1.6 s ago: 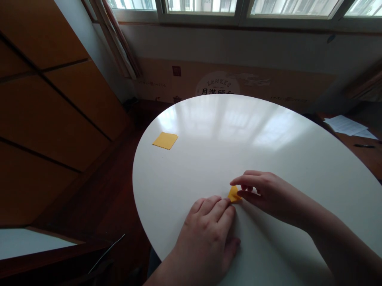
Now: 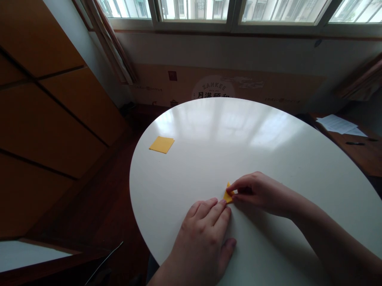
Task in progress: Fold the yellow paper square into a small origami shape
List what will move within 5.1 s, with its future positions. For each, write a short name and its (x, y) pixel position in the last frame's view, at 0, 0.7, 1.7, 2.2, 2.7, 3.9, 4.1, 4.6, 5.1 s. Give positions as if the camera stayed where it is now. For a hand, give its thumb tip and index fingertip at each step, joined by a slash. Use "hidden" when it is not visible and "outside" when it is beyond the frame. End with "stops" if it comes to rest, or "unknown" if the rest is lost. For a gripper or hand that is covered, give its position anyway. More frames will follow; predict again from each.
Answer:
folded yellow paper triangle: (228, 195) (228, 196) (229, 196) (230, 196) (233, 194) (258, 159) (252, 157) (248, 162) (248, 170)
left hand: (236, 240)/(235, 210) (235, 241)/(234, 210) (236, 243)/(235, 211) (229, 234)/(236, 214) (225, 202)/(229, 211) (247, 156)/(254, 150) (239, 155)/(249, 153) (241, 158)/(246, 160) (242, 165)/(246, 168)
right hand: (234, 196)/(227, 197) (234, 199)/(230, 198) (234, 198)/(230, 195) (239, 181)/(232, 178) (243, 170)/(239, 172) (269, 149)/(257, 154) (257, 155)/(250, 157) (249, 159)/(244, 160) (246, 167)/(247, 168)

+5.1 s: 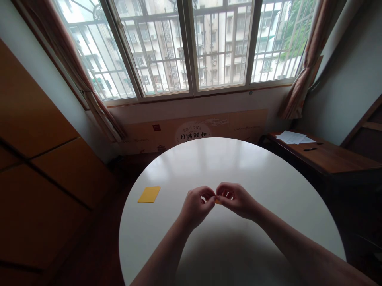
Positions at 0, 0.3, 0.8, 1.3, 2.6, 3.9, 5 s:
folded yellow paper triangle: (218, 201) (219, 206) (226, 198) (217, 195) (221, 207) (210, 189) (211, 192)
left hand: (213, 198)/(216, 200) (214, 204)/(215, 206) (209, 204)/(210, 205) (213, 188)/(212, 195) (217, 197)/(216, 203) (204, 184)/(206, 187) (211, 188)/(212, 193)
right hand: (216, 199)/(217, 200) (217, 203)/(217, 205) (223, 193)/(227, 194) (217, 190)/(220, 193) (216, 201)/(218, 203) (214, 196)/(213, 196) (216, 194)/(212, 190)

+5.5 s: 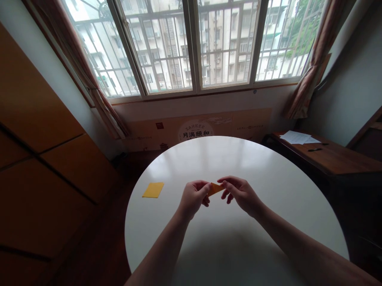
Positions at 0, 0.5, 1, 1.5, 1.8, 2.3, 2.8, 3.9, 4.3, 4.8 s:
right hand: (222, 183)/(217, 183) (218, 190)/(217, 191) (218, 192)/(217, 191) (217, 191)/(217, 192) (218, 190)/(218, 191) (217, 192)/(216, 189) (223, 188)/(221, 190) (218, 191)/(218, 189) (216, 190)/(218, 191) (217, 188)/(218, 191)

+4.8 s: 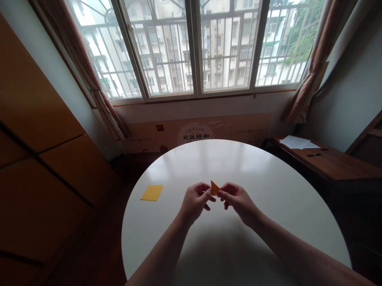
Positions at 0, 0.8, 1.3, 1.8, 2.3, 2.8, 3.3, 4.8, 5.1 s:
folded yellow paper triangle: (214, 189) (216, 198) (217, 199) (221, 203) (221, 202) (221, 202) (221, 203) (217, 195) (221, 201)
left hand: (215, 189)/(214, 192) (217, 196)/(216, 198) (216, 195)/(216, 197) (221, 199)/(221, 203) (221, 199)/(220, 204) (221, 200)/(221, 203) (223, 201)/(221, 204) (215, 191)/(212, 194) (218, 197)/(215, 199)
right hand: (217, 192)/(218, 195) (217, 198)/(218, 199) (221, 197)/(222, 197) (222, 200)/(225, 201) (220, 199)/(222, 200) (220, 199)/(224, 202) (222, 201)/(224, 202) (221, 186)/(213, 195) (218, 195)/(216, 197)

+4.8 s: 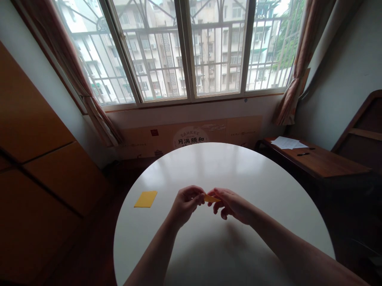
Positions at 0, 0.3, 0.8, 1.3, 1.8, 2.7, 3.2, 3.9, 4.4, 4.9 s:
folded yellow paper triangle: (210, 199) (214, 204) (211, 195) (208, 199) (210, 204) (214, 207) (209, 198) (206, 196) (205, 192) (201, 191)
left hand: (207, 194)/(205, 197) (211, 201)/(208, 202) (204, 187)/(205, 190) (207, 195)/(207, 198) (211, 200)/(211, 204) (214, 201)/(213, 205) (209, 194)/(208, 198) (205, 192)/(203, 196) (201, 190)/(200, 192) (197, 191)/(198, 194)
right hand: (213, 189)/(207, 199) (211, 198)/(209, 201) (214, 190)/(217, 193) (210, 196)/(213, 197) (211, 201)/(213, 201) (215, 203)/(215, 205) (213, 194)/(214, 198) (209, 199)/(207, 193) (213, 195)/(210, 186) (214, 194)/(213, 184)

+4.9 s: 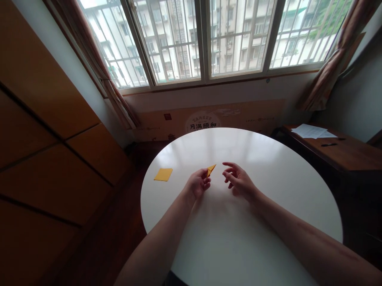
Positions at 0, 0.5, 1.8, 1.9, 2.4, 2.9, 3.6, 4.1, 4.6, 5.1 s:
folded yellow paper triangle: (211, 169) (215, 173) (215, 172) (215, 172) (217, 169) (219, 173) (221, 174) (219, 174) (218, 173) (217, 172)
left hand: (207, 169)/(208, 172) (214, 170)/(212, 173) (213, 167)/(213, 171) (213, 168)/(213, 171) (214, 165)/(213, 170) (220, 170)/(215, 175) (220, 173)/(218, 178) (221, 174)/(218, 177) (218, 175)/(214, 170) (218, 175)/(213, 171)
right hand: (223, 173)/(223, 165) (222, 172)/(219, 165) (221, 176)/(218, 170) (221, 175)/(218, 170) (220, 176)/(218, 166) (221, 173)/(220, 175) (221, 173)/(220, 177) (220, 172)/(218, 176) stops

